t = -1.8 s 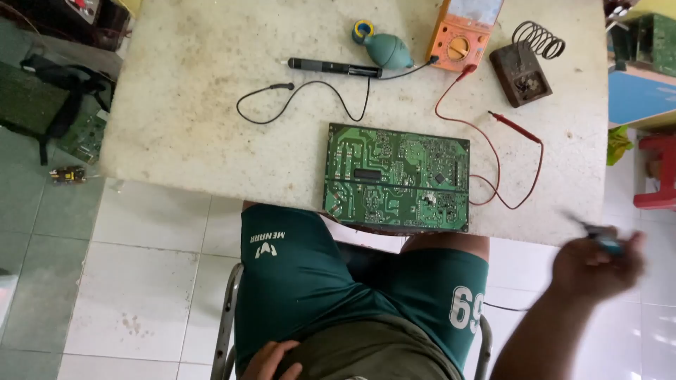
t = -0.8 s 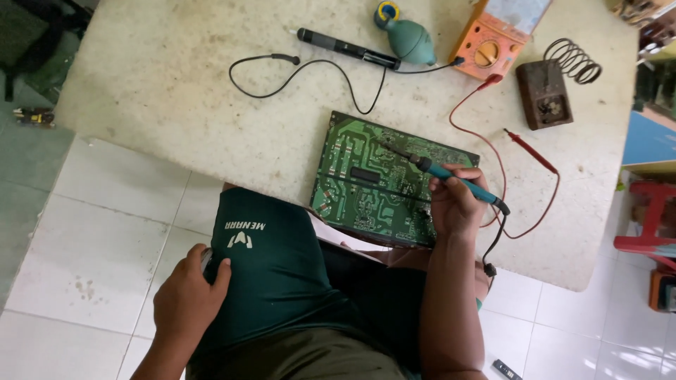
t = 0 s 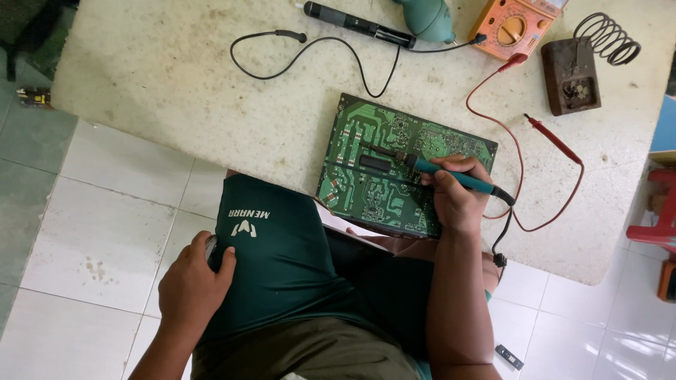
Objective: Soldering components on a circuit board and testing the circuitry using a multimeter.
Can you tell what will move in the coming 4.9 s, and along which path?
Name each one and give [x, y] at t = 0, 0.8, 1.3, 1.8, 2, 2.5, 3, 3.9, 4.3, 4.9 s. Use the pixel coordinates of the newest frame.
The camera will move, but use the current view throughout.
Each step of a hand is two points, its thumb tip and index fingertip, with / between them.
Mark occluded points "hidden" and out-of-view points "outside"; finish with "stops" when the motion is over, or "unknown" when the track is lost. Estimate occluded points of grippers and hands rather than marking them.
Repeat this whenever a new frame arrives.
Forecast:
teal soldering iron: [431, 168] [433, 167] [438, 191] [429, 192] [429, 192] [428, 193] [426, 192] [424, 195] [424, 193] [500, 233]
left hand: [231, 250]/[208, 235] [231, 250]/[208, 234] [231, 250]/[209, 234] [232, 247]/[209, 237] [233, 248]/[208, 238] [247, 254]/[230, 222] [336, 291]/[335, 257] [291, 253]/[298, 241] [256, 161]/[233, 158] [322, 266]/[308, 231]
right hand: [438, 173]/[444, 170] [441, 172]/[448, 170] [442, 192]/[450, 190] [428, 196]/[439, 194] [428, 195]/[437, 193] [425, 195]/[436, 195] [423, 194]/[433, 192] [423, 198]/[433, 194] [423, 197]/[433, 194] [506, 242]/[515, 239]

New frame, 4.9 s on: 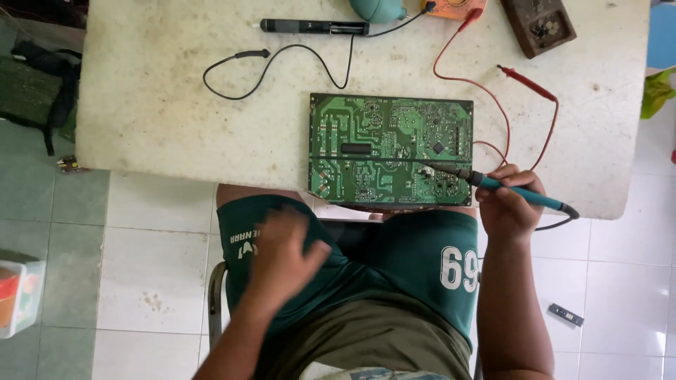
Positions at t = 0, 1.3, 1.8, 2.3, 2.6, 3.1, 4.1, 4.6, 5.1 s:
teal soldering iron: [491, 184] [466, 146] [467, 148] [466, 157] stops
right hand: [499, 191]/[505, 186] [477, 151]/[475, 144] [479, 153]/[477, 146] [466, 163]/[476, 158] stops

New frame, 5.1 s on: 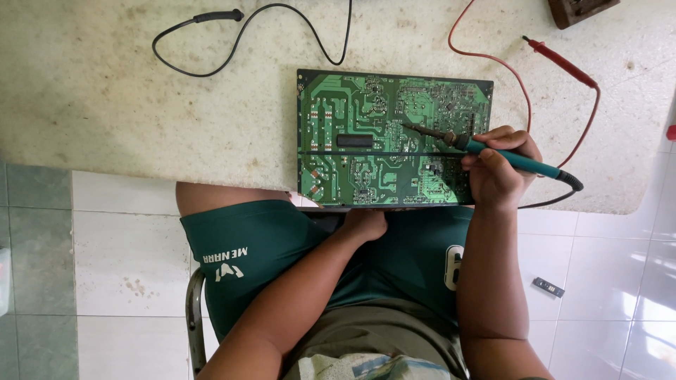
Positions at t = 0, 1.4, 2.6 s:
right hand: [483, 151]/[494, 150] [482, 156]/[495, 159] [492, 158]/[502, 161]

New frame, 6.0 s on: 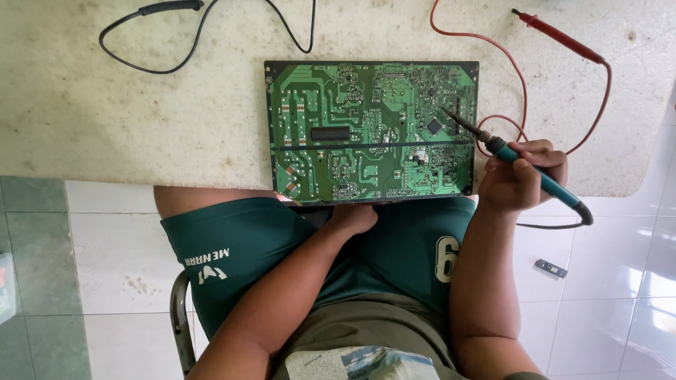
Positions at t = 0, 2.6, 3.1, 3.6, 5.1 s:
teal soldering iron: [510, 156] [502, 153] [502, 153] [535, 173] [525, 169]
right hand: [520, 163]/[527, 165] [509, 159]/[516, 162] [512, 158]/[519, 162] [549, 177]/[552, 176] [537, 169]/[539, 167]

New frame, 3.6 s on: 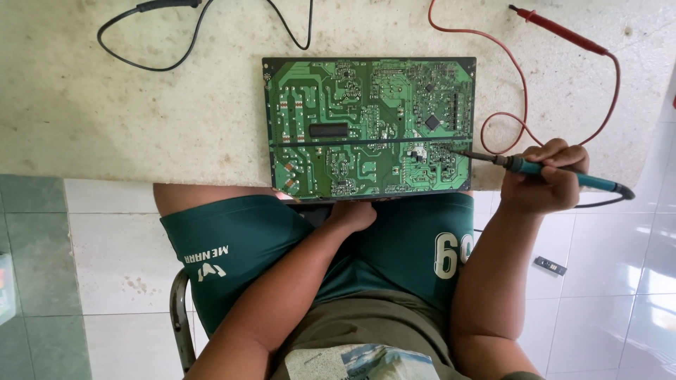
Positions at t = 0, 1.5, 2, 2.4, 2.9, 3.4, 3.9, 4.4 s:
left hand: [367, 210]/[367, 218] [368, 210]/[371, 210] [368, 209]/[370, 207] [368, 210]/[371, 206] [367, 210]/[371, 206] [368, 210]/[372, 202] stops
right hand: [547, 173]/[550, 171] [535, 165]/[536, 163] stops

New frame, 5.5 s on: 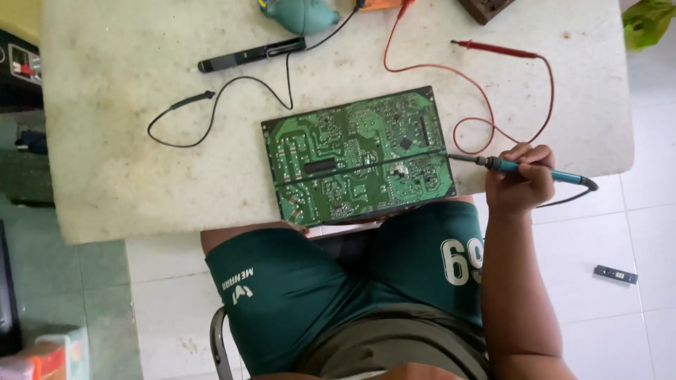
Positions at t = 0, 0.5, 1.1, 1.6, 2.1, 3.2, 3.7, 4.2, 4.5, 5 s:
teal soldering iron: [515, 168] [517, 165] [522, 167] [519, 167] [519, 169] [515, 168] [514, 167] [518, 154] [469, 169] [463, 170]
right hand: [524, 169]/[525, 168] [530, 168]/[532, 170] [536, 171]/[537, 177] [534, 169]/[534, 174] [534, 165]/[534, 175] [530, 165]/[533, 176] [528, 165]/[533, 177] [531, 161]/[533, 163] [482, 173]/[483, 164] [470, 170]/[474, 165]

